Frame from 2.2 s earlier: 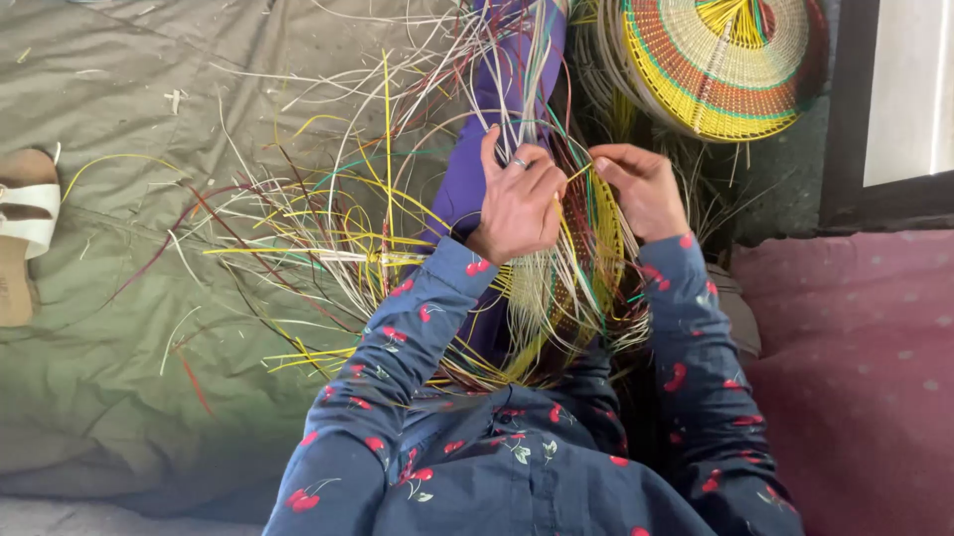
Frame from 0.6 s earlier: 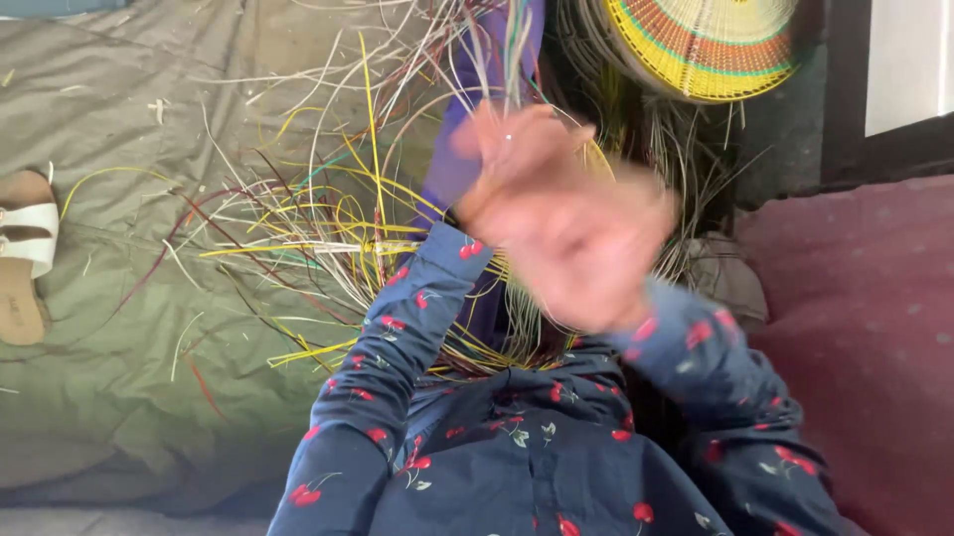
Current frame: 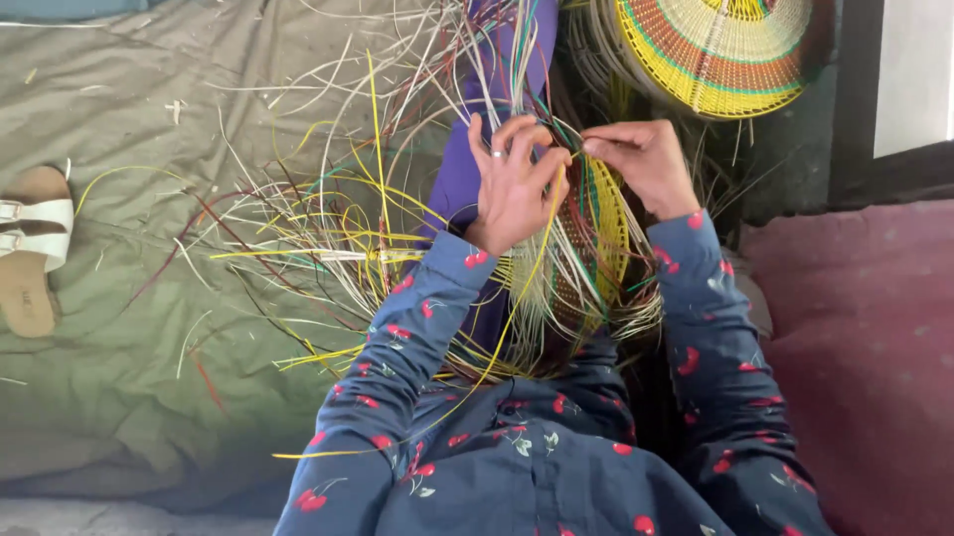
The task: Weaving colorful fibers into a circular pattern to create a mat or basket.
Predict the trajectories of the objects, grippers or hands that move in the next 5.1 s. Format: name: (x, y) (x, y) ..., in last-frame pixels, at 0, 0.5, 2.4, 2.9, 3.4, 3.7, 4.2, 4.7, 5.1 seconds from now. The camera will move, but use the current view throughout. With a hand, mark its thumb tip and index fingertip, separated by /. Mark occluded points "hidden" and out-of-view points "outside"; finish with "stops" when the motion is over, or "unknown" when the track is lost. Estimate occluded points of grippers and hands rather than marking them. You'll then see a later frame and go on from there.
partly woven colorful mat with loose fibers: (566, 261) (562, 259) (567, 267) (556, 264) (538, 261) (540, 261) (534, 279) stops
left hand: (561, 171)/(563, 167) (560, 170)/(565, 166) (559, 183)/(562, 188) (531, 201)/(536, 198) (441, 245)/(445, 245) (313, 271)/(364, 297) (435, 287)/(383, 254) (519, 231)/(495, 240) (510, 243)/(489, 248)
right hand: (583, 150)/(582, 134) (587, 150)/(585, 148) (604, 144)/(598, 145) (576, 149)/(578, 154) (573, 148)/(567, 153) (571, 155)/(576, 157) (597, 193)/(594, 204) (606, 210)/(601, 215) (606, 211)/(600, 217)

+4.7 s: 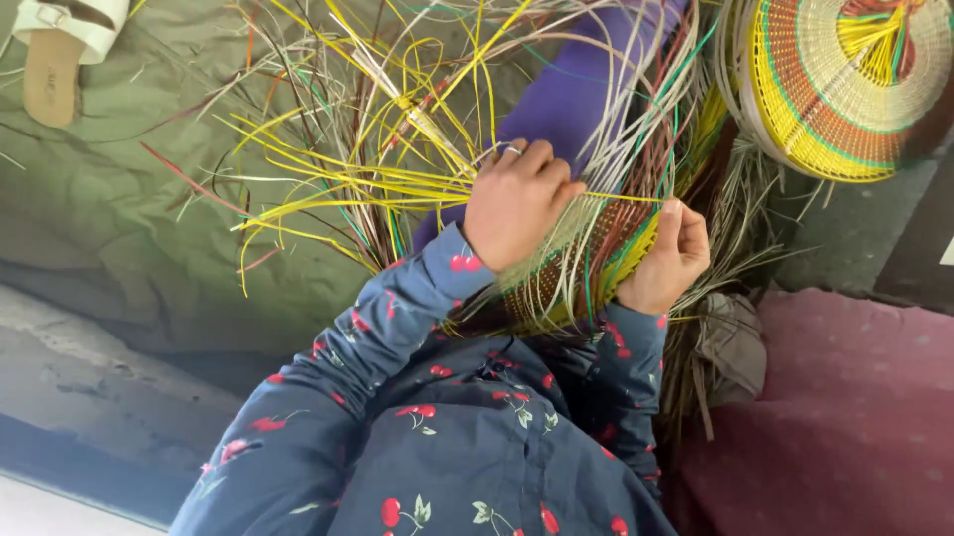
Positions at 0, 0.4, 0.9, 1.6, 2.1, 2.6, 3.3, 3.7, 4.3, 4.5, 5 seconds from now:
partly woven colorful mat with loose fibers: (578, 250) (572, 252) (565, 252) (549, 255) (539, 248) (537, 250) (556, 250) stops
left hand: (586, 186)/(555, 187) (565, 198)/(543, 196) (556, 191)/(544, 195) (533, 168)/(519, 173) (507, 140)/(503, 145) (509, 135)/(495, 139) (498, 174)/(498, 166) (337, 120)/(317, 83) (546, 169)/(540, 175) (545, 177)/(537, 177) (548, 180)/(544, 175)
right hand: (670, 205)/(662, 209) (671, 204)/(662, 209) (665, 203)/(658, 206) (574, 172)/(569, 163) (557, 160)/(565, 159) (558, 171)/(549, 173) (565, 172)/(576, 186) (559, 166)/(574, 182) (597, 150)/(588, 148) (661, 174)/(669, 161) (658, 194)/(651, 186)

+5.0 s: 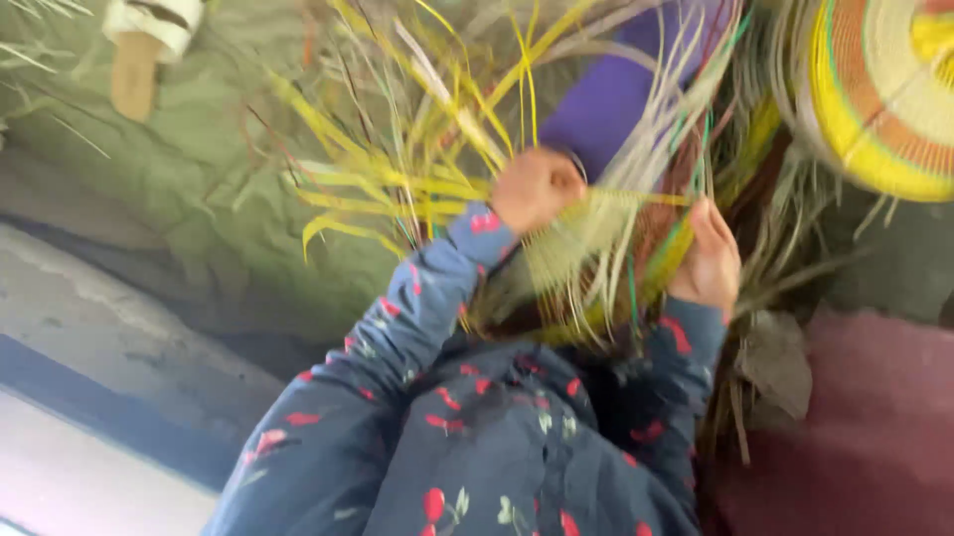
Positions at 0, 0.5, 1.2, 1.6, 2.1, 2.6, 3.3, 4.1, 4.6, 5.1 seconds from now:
partly woven colorful mat with loose fibers: (596, 256) (601, 251) (577, 250) (585, 257) (596, 249) (599, 254) (603, 252) (614, 242) (607, 247) (601, 254)
left hand: (584, 185)/(581, 181) (593, 181)/(591, 181) (573, 180)/(571, 178) (571, 188)/(571, 190) (588, 179)/(586, 182) (596, 186)/(588, 192) (597, 183)/(593, 185) stops
right hand: (698, 202)/(691, 195) (701, 198)/(712, 176) (685, 193)/(696, 178) (690, 204)/(698, 188) (714, 157)/(706, 143) (608, 167)/(609, 165) (639, 150)/(641, 154) (553, 261)/(555, 261) (565, 244)/(564, 246) (591, 209)/(599, 208)

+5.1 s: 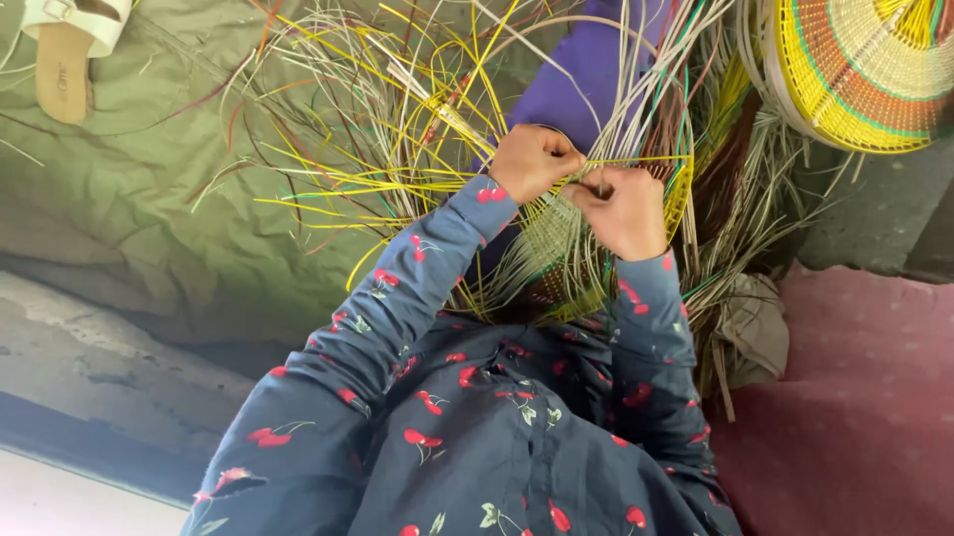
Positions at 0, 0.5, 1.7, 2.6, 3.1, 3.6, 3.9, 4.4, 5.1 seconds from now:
right hand: (573, 190)/(580, 189) (612, 135)/(609, 156) (612, 100)/(614, 107) (604, 92)/(605, 78) (614, 123)/(604, 122) (603, 108)/(603, 115) (572, 212)/(569, 211) (550, 215)/(548, 209) (581, 184)/(579, 180)

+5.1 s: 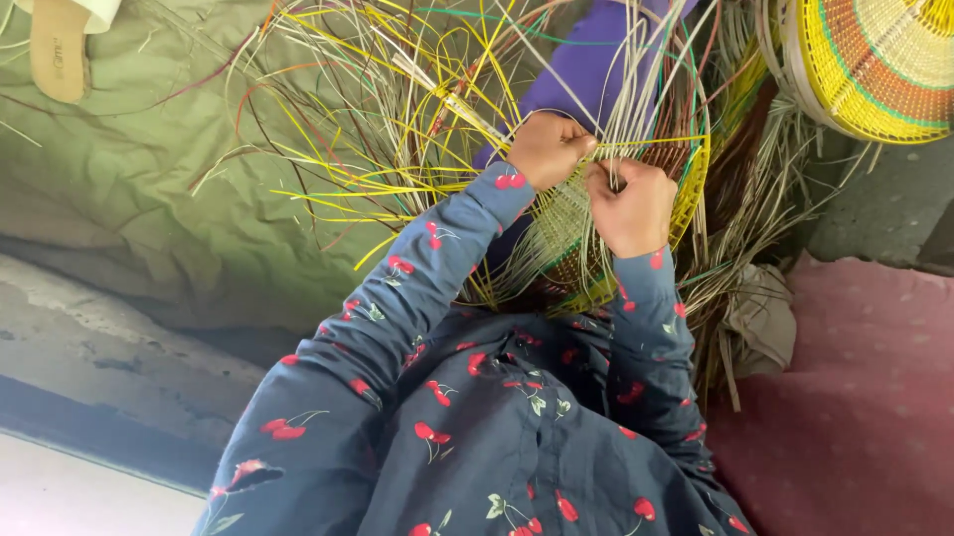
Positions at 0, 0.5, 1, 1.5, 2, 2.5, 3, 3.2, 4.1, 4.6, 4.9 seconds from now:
right hand: (598, 172)/(596, 168) (618, 123)/(608, 127) (663, 78)/(660, 76) (614, 91)/(620, 96) (597, 193)/(593, 188) (642, 163)/(638, 157) (592, 170)/(597, 172) (588, 175)/(590, 181) (632, 70)/(636, 89) (622, 108)/(626, 114) (622, 96)/(637, 101)

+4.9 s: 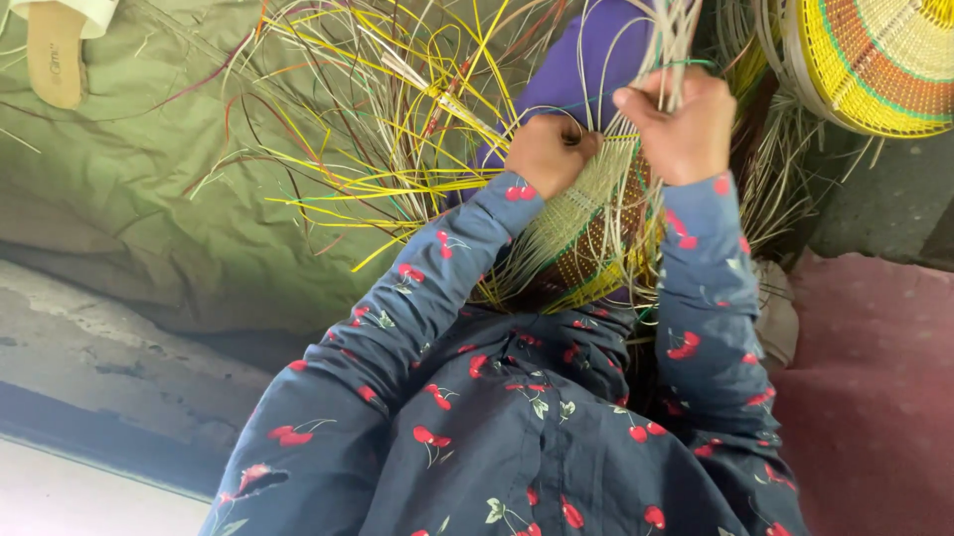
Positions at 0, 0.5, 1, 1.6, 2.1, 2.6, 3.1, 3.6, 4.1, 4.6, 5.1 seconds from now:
partly woven colorful mat with loose fibers: (599, 220) (589, 226) (598, 219) (605, 218) (594, 205) (594, 203) (597, 198) (580, 202) (585, 205) stops
left hand: (600, 137)/(579, 153) (604, 141)/(591, 148) (599, 141)/(587, 143) (596, 139)/(582, 146) (458, 176)/(457, 176) (589, 121)/(575, 111) (593, 126)/(582, 122) (580, 126)/(570, 130) (587, 138)/(576, 136) (587, 135)/(577, 128) (592, 126)/(580, 132)
right hand: (618, 95)/(634, 100) (605, 189)/(598, 176) (648, 155)/(640, 146) (676, 152)/(679, 146) (668, 143)/(661, 129) (698, 139)/(689, 139) (706, 142)/(692, 129) (583, 148)/(581, 169) (599, 115)/(595, 135) (600, 95)/(599, 91) (591, 124)/(592, 128)

